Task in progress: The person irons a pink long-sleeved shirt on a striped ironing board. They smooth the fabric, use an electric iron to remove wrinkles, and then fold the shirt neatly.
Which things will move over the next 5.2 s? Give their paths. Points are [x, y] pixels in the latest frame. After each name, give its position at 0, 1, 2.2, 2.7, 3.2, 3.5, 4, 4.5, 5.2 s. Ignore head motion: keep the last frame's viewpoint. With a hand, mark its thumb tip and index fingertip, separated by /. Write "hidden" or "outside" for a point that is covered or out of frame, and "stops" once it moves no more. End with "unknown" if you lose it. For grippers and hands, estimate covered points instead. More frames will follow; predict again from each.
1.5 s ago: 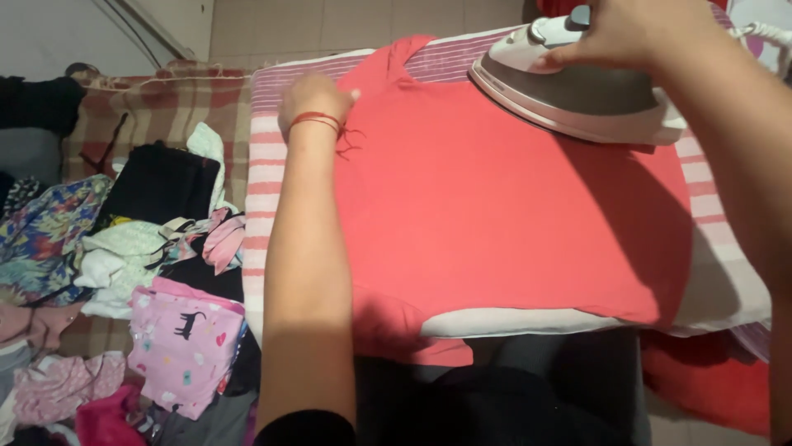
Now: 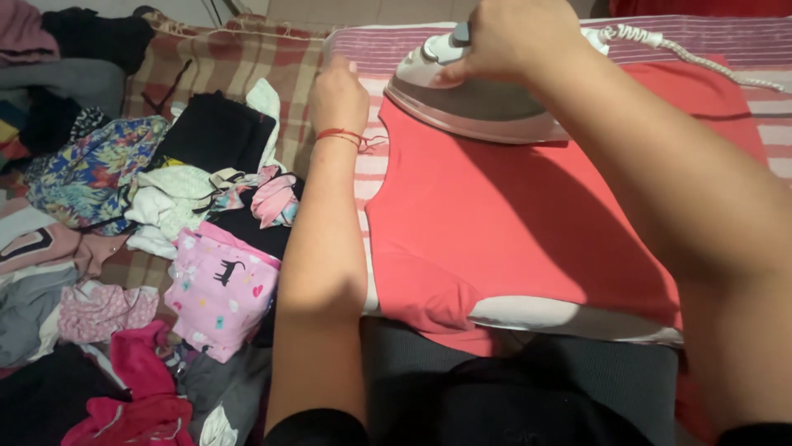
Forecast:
white and grey electric iron: [485, 89] [504, 126] [495, 168] [569, 190] [509, 199] [497, 231] [609, 232] [654, 124] [724, 225]
left hand: [349, 69]/[348, 72] [389, 85]/[377, 99] [387, 85]/[376, 96] [388, 86]/[376, 92] [397, 88]/[382, 93] [390, 94]/[378, 91] [404, 87]/[391, 88] [485, 130]/[476, 79] [487, 128]/[476, 77]
right hand: [438, 86]/[495, 57] [452, 122]/[520, 98] [444, 182]/[509, 142] [529, 204]/[592, 172] [474, 215]/[512, 170] [466, 253]/[504, 210] [572, 241]/[598, 196] [612, 122]/[655, 92] [702, 216]/[768, 177]

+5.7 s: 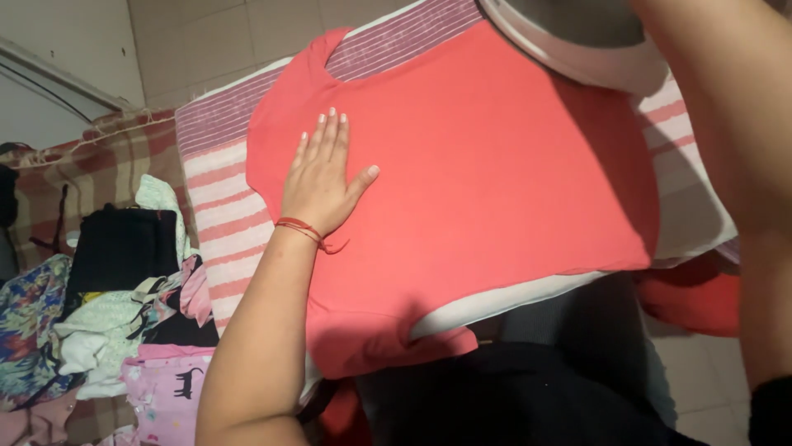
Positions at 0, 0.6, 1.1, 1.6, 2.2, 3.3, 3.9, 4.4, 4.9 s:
white and grey electric iron: [622, 83] outside outside [574, 22] stops
coral pink long-sleeved shirt: [460, 176] [460, 176] [460, 176] [460, 176] [420, 196] [405, 180] [411, 176] [394, 211] [390, 209]
left hand: [378, 168]/[345, 120] [372, 171]/[339, 123] [357, 164]/[329, 123] [364, 283]/[330, 236] [296, 354]/[312, 325] [270, 212]/[309, 224] [282, 259]/[271, 281] [210, 254]/[264, 276] [261, 267]/[273, 274]

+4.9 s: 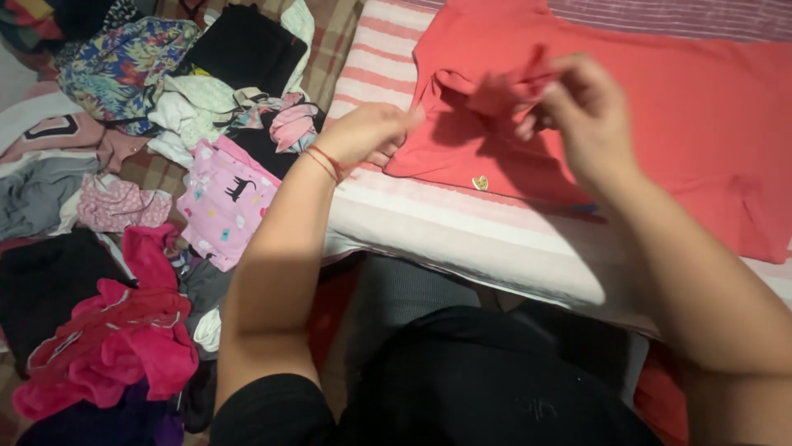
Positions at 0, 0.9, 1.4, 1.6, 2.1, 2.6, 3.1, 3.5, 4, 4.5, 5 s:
coral pink long-sleeved shirt: [594, 130] [576, 124] [587, 121] [578, 119] [578, 120] [583, 127] [578, 126] [583, 124] [589, 125] [586, 124] [581, 123]
left hand: [416, 118]/[413, 134] [505, 181]/[501, 155] [503, 180]/[464, 186] [502, 181]/[471, 176] [502, 182]/[468, 180] [506, 182]/[470, 183] [497, 187]/[469, 167] [483, 192]/[455, 147] [428, 123]/[451, 101] [411, 133]/[430, 126] [471, 111]/[485, 106]
right hand: [536, 87]/[536, 81] [721, 89]/[753, 37] [695, 136]/[720, 137] [712, 129]/[722, 126] [707, 117]/[715, 121] [734, 117]/[762, 65] outside/[788, 76] [762, 136]/[734, 93] outside/[757, 58] [754, 109]/[726, 81] [686, 121]/[681, 112]

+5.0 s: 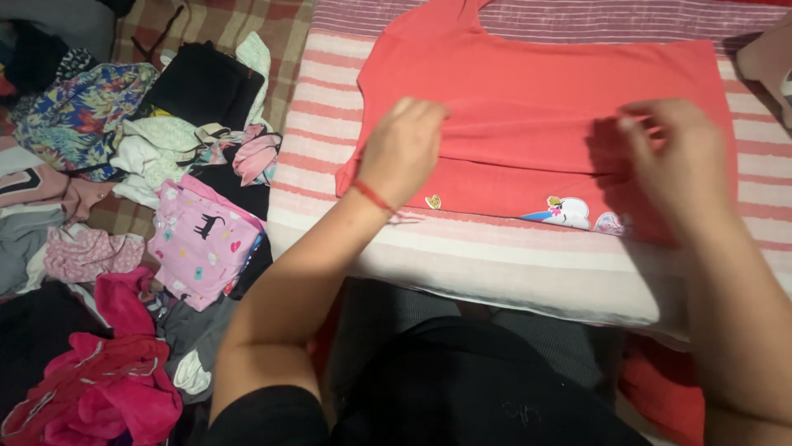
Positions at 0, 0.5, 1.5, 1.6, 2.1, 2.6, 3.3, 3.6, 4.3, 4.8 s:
coral pink long-sleeved shirt: [535, 131] [540, 135] [548, 141] [546, 140] [528, 161] [536, 151] [540, 156] [539, 159] [555, 157] [548, 154]
left hand: [428, 128]/[441, 121] [441, 111]/[458, 110] [453, 47]/[475, 48] [455, 0]/outside outside/[479, 3] outside [410, 49]/[383, 42] [373, 72]/[382, 73] [367, 57]/[391, 55] [390, 62]/[406, 73]
right hand: [630, 123]/[625, 114] [564, 167]/[559, 164] [611, 119]/[608, 82] [649, 83]/[647, 50] [662, 73]/[663, 70] [687, 82]/[690, 81] [682, 129]/[675, 121] [689, 141]/[673, 130] [510, 52]/[521, 58] [485, 205]/[483, 205]

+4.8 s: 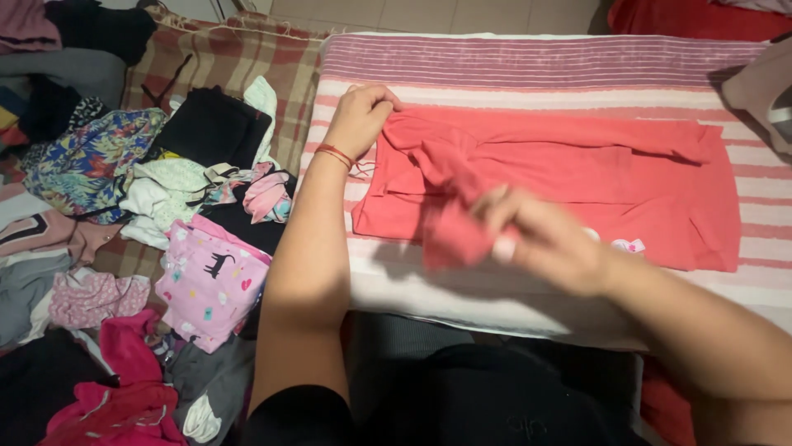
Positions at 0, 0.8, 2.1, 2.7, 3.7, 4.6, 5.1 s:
coral pink long-sleeved shirt: [547, 183] [537, 185] [546, 184] [546, 183] [550, 171] stops
left hand: [385, 103]/[401, 112] [405, 180]/[456, 153] [372, 108]/[391, 98] [370, 104]/[391, 110] [386, 79]/[400, 74] [451, 111]/[444, 123] [452, 111]/[446, 123]
right hand: [497, 241]/[494, 240] [655, 158]/[651, 142] [487, 311]/[460, 290] [487, 341]/[470, 339] [581, 311]/[563, 286] [545, 344]/[535, 325] [542, 353]/[529, 322]

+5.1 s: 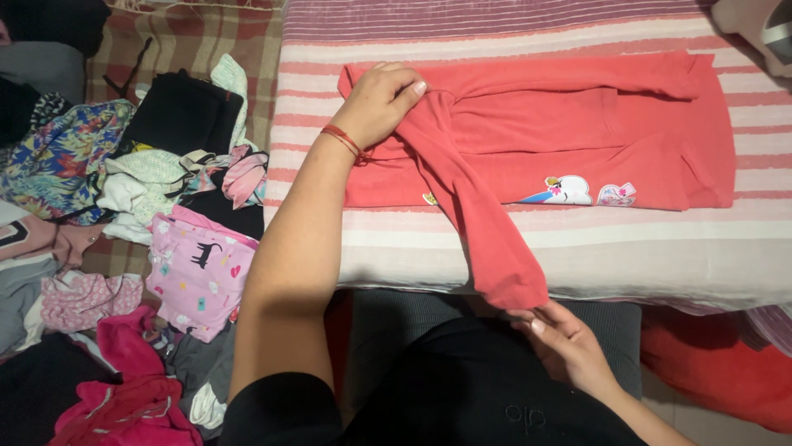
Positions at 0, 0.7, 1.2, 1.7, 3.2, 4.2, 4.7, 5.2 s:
left hand: [424, 83]/[420, 97] [418, 72]/[424, 92] [424, 111]/[425, 96] [421, 102]/[427, 94] [404, 91]/[416, 88] [409, 98]/[422, 90] [404, 100]/[406, 89] [432, 242]/[416, 249]
right hand: [533, 325]/[520, 296] [558, 413]/[533, 336] [468, 408]/[461, 346] [488, 390]/[496, 323] [509, 369]/[509, 347] [521, 373]/[483, 345] [497, 298]/[493, 285] [467, 240]/[479, 233]

